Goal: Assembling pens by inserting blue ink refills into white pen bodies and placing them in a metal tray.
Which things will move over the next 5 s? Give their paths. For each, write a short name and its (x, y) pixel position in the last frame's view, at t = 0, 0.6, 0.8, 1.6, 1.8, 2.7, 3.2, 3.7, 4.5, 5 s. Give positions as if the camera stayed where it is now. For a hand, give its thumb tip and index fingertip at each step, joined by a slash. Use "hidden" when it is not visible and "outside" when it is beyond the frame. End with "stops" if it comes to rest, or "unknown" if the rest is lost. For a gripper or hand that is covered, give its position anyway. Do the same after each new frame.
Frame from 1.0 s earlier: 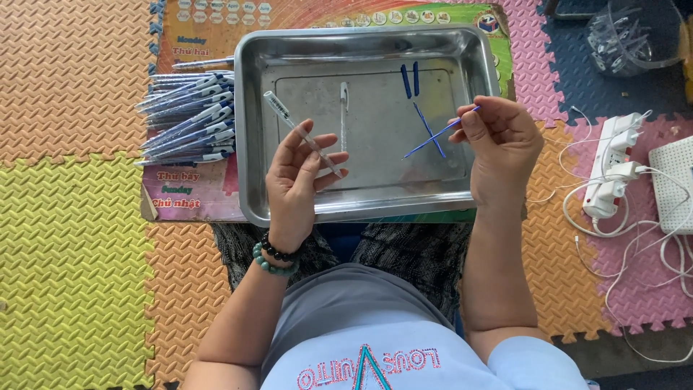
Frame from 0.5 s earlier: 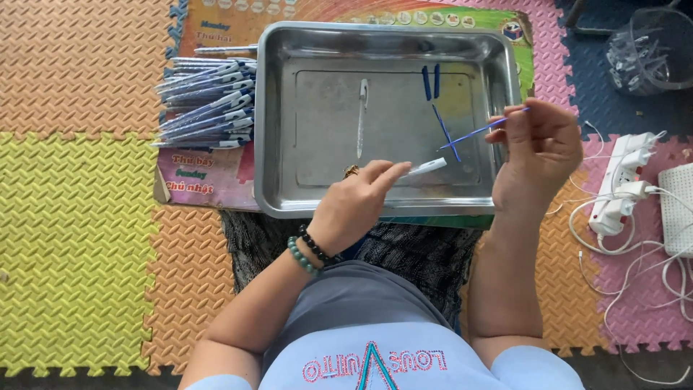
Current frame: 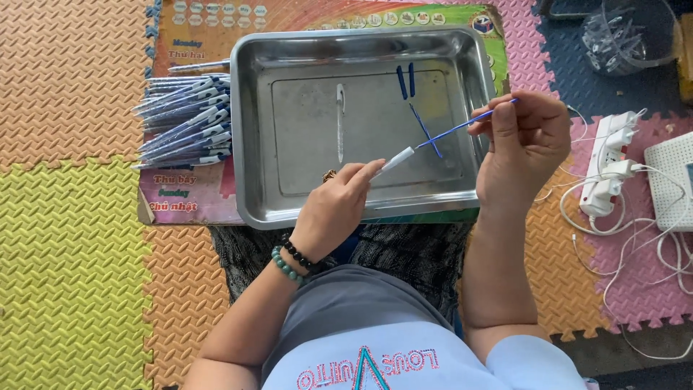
white pen body: (379, 171) (373, 164) (362, 162) (357, 155) (358, 156) (365, 161) (366, 166) (369, 168) (368, 162) (370, 162)
thin blue ink refill: (465, 125) (377, 159) hidden hidden hidden hidden hidden hidden hidden hidden
dark blue pen plunger: (412, 79) (412, 79) (412, 79) (402, 111) (400, 117) (404, 116) (420, 119) (420, 118) (400, 108) (402, 112)
left hand: (364, 186)/(380, 161) (362, 183)/(375, 153) (358, 179)/(364, 148) (357, 177)/(360, 147) (358, 178)/(358, 145) (361, 181)/(366, 151) (360, 181)/(369, 152) (360, 182)/(376, 155) stops
right hand: (504, 102)/(516, 101) (400, 130)/(400, 122) (438, 78)/(428, 88) (412, 99)/(409, 90) (402, 130)/(393, 94) (412, 109)/(404, 85) (413, 118)/(408, 115) (403, 127)/(410, 111) (408, 98)/(400, 81) (406, 106)/(405, 94)

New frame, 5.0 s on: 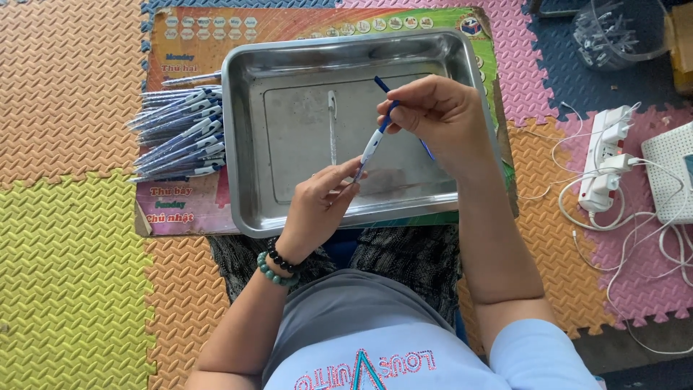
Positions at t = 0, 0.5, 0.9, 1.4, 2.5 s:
dark blue pen plunger: (388, 117) (390, 110) (390, 106) (393, 114) (379, 130)
right hand: (390, 111)/(389, 99) (394, 104)/(393, 91) (394, 101)/(389, 88) (394, 104)/(395, 92) (378, 121)/(384, 112)

